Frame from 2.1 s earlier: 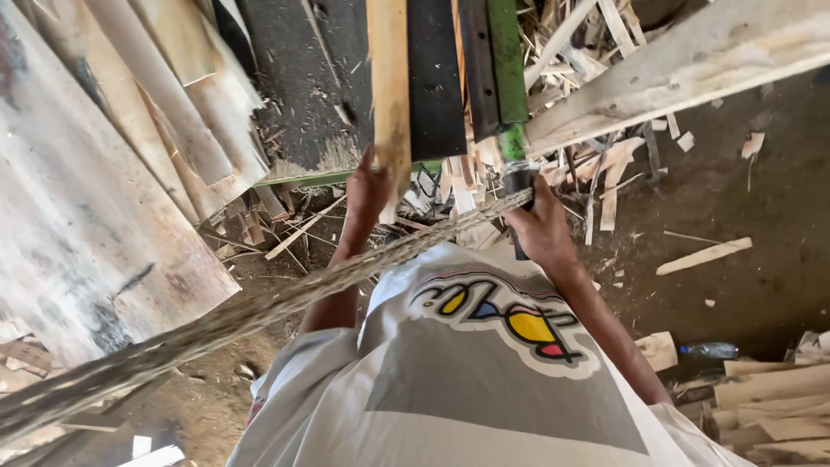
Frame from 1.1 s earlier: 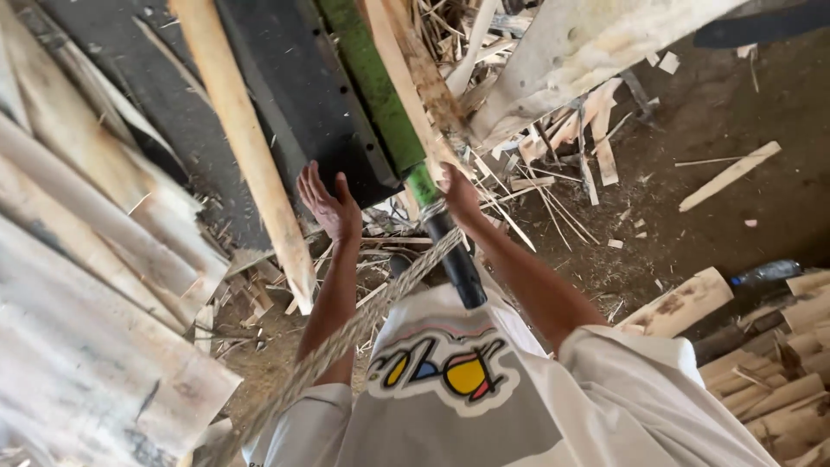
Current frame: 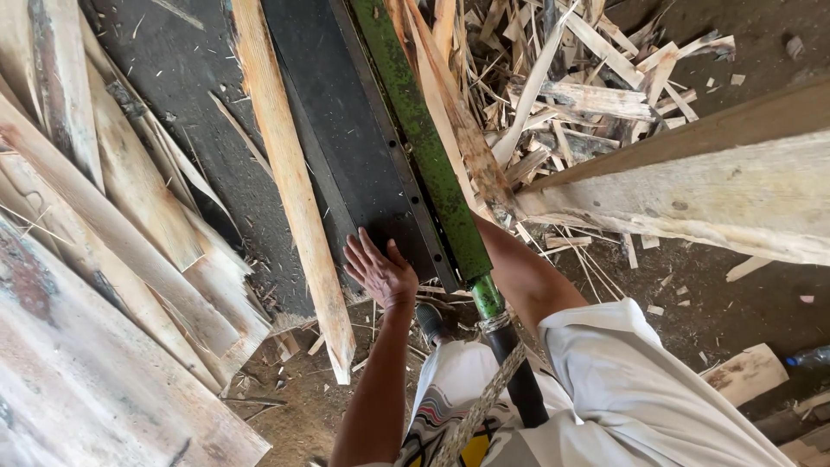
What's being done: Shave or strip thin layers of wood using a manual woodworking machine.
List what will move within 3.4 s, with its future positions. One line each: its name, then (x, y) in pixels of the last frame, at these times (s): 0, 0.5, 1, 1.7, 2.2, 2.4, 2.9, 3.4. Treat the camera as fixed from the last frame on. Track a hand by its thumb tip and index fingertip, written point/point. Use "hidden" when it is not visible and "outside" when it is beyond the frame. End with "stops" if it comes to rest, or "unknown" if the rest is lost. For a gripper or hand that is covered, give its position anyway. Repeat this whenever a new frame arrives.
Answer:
right hand: (446, 155)/(454, 146) (444, 146)/(450, 153) (439, 160)/(434, 171) (467, 162)/(469, 140) (452, 167)/(456, 161) (439, 168)/(455, 162) (454, 163)/(464, 150) (443, 153)/(473, 146)

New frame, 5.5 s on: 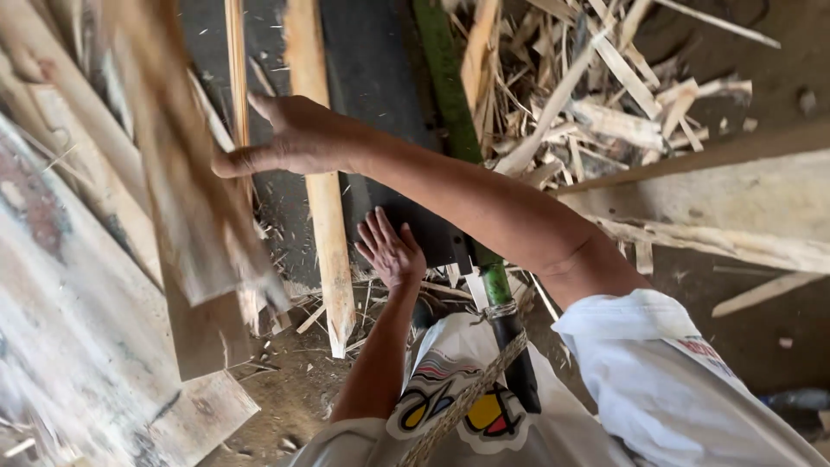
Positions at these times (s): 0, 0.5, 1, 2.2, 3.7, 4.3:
long pale veneer strip: (323, 188) (323, 188) (323, 188) (341, 108) (362, 184) (208, 221)
tan veneer strip with brown mottled end: hidden (463, 57) (463, 57) outside (285, 116) (285, 116)
wide smooth veneer strip: (182, 156) (196, 173) stops
narrow orange-brown veneer strip: (236, 71) (313, 233) stops
left hand: (405, 223)/(377, 209) (400, 220)/(371, 208) (400, 212)/(372, 197) (379, 258)/(349, 243) (396, 243)/(389, 231) (283, 204)/(280, 196)
right hand: (232, 140)/(262, 97) (468, 158)/(469, 156) (468, 137)/(467, 135) (410, 133)/(435, 124) (457, 290)/(446, 284) (541, 244)/(535, 219)

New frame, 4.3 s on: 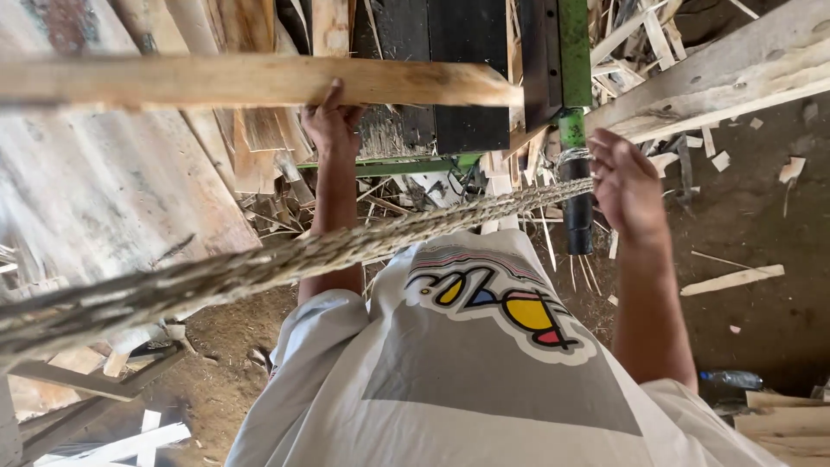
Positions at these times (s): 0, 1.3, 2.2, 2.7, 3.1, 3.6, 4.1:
green cutter blade lever with black handle: (565, 78) (551, 89) (551, 50) (558, 41) (550, 19) stops
long pale veneer strip: (259, 80) (266, 76) (391, 65) (371, 64) (302, 69) outside (133, 216)
left hand: (342, 82)/(333, 82) (365, 85)/(354, 86) (388, 156)/(369, 144) (376, 140)/(363, 136) (327, 119)/(322, 112) (278, 181)/(266, 171) (291, 197)/(279, 182)
right hand: (600, 147)/(589, 135) (540, 219)/(546, 196) (550, 214)/(555, 195) (559, 209)/(557, 192) (435, 221)/(432, 202) (334, 158)/(347, 134) (336, 116)/(339, 111)

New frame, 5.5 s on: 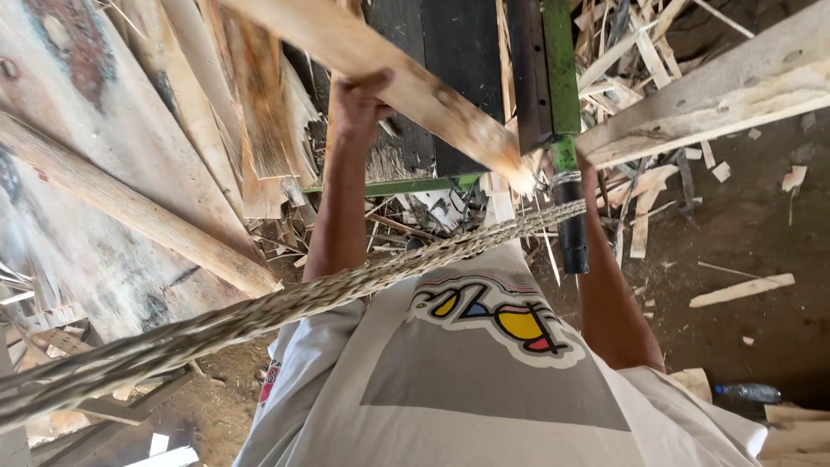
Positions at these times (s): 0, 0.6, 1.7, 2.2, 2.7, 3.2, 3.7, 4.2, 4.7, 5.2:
green cutter blade lever with black handle: (552, 97) (557, 114) (503, 86) (474, 67) stops
tan veneer strip with brown mottled end: (370, 65) (293, 109) (274, 135) (239, 203) outside outside stops
wide smooth veneer strip: (263, 97) (263, 97) (263, 97) (263, 97) (263, 97) (221, 28) (264, 55) (341, 94) (359, 103) (268, 87)
left hand: (386, 74)/(390, 75) (356, 97)/(351, 99) (338, 125)/(338, 119) (294, 188)/(283, 179) (137, 206)/(88, 215) (268, 141)/(239, 127) (263, 132)/(260, 118) (358, 189)/(357, 184) (335, 56)/(339, 62) (276, 98)/(266, 85)
right hand: (554, 157)/(557, 147) (560, 221)/(572, 176) (558, 212)/(543, 195) (425, 237)/(424, 227) (271, 259)/(265, 235) (410, 228)/(411, 219) (406, 205)/(404, 207) (367, 196)/(365, 170) (439, 231)/(433, 203) (518, 199)/(531, 181)

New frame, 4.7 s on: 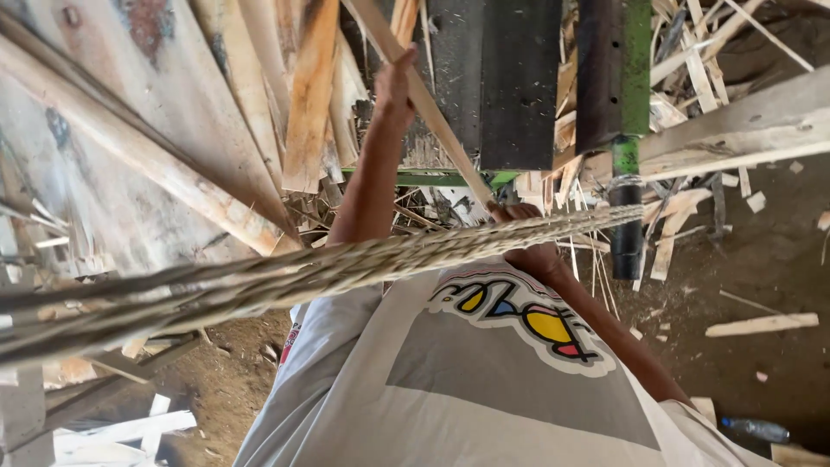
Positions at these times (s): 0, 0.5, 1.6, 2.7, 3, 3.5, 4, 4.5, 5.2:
green cutter blade lever with black handle: (622, 97) (622, 97) (665, 128) (622, 72) (622, 72) (622, 72) (622, 72) (620, 78) (627, 125)
wide smooth veneer strip: (421, 97) (346, 72) (371, 101) (302, 123) (339, 137) (350, 137) (370, 139) (364, 101) (352, 111)
left hand: (415, 46)/(412, 53) (353, 80)/(342, 67) (425, 91)/(416, 99) (431, 152)/(429, 147) (411, 153)/(404, 151) (403, 148)/(389, 150) (368, 117)/(351, 122) (352, 96)/(338, 67) (378, 104)/(389, 88)
right hand: (492, 233)/(491, 204) (581, 210)/(598, 193) (638, 249)/(649, 218) (579, 231)/(581, 232) (582, 232)/(590, 223) (571, 242)/(584, 228) (520, 261)/(528, 251) (605, 232)/(588, 207) (609, 252)/(633, 218)

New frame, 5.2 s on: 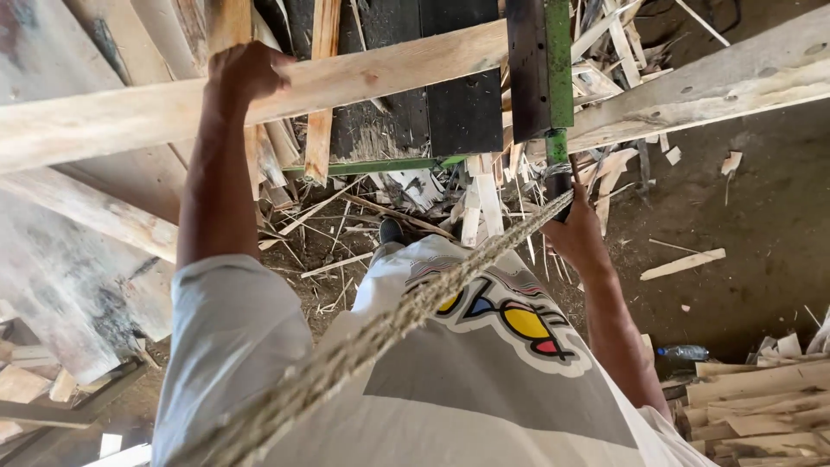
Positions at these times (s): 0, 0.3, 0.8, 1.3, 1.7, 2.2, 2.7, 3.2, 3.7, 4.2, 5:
green cutter blade lever with black handle: (549, 91) (580, 79) (545, 86) outside stops
wide smooth veneer strip: (253, 97) (273, 81) (259, 99) (231, 166) (317, 138) (335, 159) (243, 166) (46, 170) (15, 139) outside outside
orange veneer strip with dark stain: (230, 26) (230, 26) (230, 26) (230, 26) (230, 26) (230, 26) (230, 26) (230, 26) (230, 26) (252, 27) (319, 24)
left hand: (287, 85)/(297, 65) (293, 79)/(300, 60) (301, 89)/(301, 68) (301, 154)/(307, 135) (349, 135)/(334, 100) (353, 144)/(300, 135) (204, 143)/(178, 128) outside (77, 152)/(30, 135) (254, 152)/(214, 120) (323, 175)/(329, 159)
right hand: (545, 220)/(563, 183) (590, 208)/(590, 176) (545, 215)/(562, 188) (484, 171)/(515, 132) (470, 214)/(481, 202) (468, 235)/(479, 229) (381, 230)/(388, 219) (140, 199)/(138, 173) (150, 184)/(151, 164) (318, 155)/(322, 114) (338, 148)/(347, 132)

